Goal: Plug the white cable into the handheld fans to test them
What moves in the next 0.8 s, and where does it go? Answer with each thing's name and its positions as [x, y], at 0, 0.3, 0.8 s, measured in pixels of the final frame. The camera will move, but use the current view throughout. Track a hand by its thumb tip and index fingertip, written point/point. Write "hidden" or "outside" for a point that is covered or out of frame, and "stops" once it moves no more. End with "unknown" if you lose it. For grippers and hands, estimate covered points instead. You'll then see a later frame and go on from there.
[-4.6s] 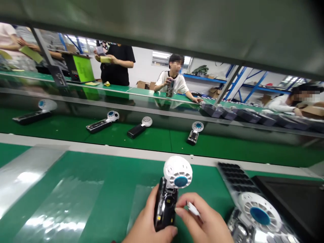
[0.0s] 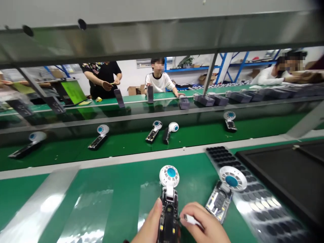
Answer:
left hand: [162, 196]/[178, 209] [163, 199]/[175, 199] [164, 201]/[175, 199]

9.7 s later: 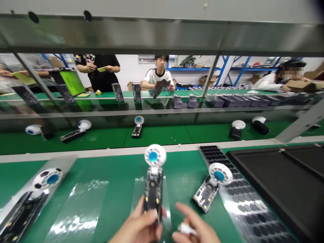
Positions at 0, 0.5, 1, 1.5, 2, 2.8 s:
white charging cable: [186, 229] [182, 213] [178, 200] [175, 187] [172, 188] [168, 181]
black handheld fan with white head: [153, 184] [158, 174] [160, 176] [167, 181] stops
left hand: [158, 211]/[158, 201] [153, 184]/[157, 180] [155, 183]/[161, 181] [159, 189]/[163, 183] stops

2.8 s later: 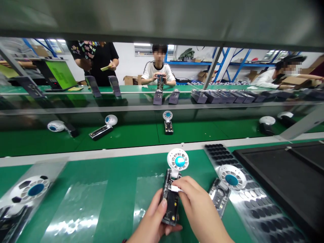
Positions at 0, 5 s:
white charging cable: [175, 189] [189, 219]
left hand: [165, 196]/[168, 188] [183, 237]/[171, 194]
right hand: [183, 189]/[171, 190] [187, 212]/[179, 213]

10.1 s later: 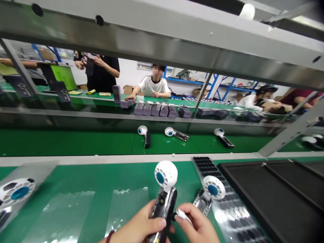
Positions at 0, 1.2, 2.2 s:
white charging cable: hidden [167, 212] [176, 222]
black handheld fan with white head: [164, 201] [166, 207] [158, 213]
left hand: [165, 218]/[165, 204] [165, 233]/[163, 203] [159, 206]/[162, 204]

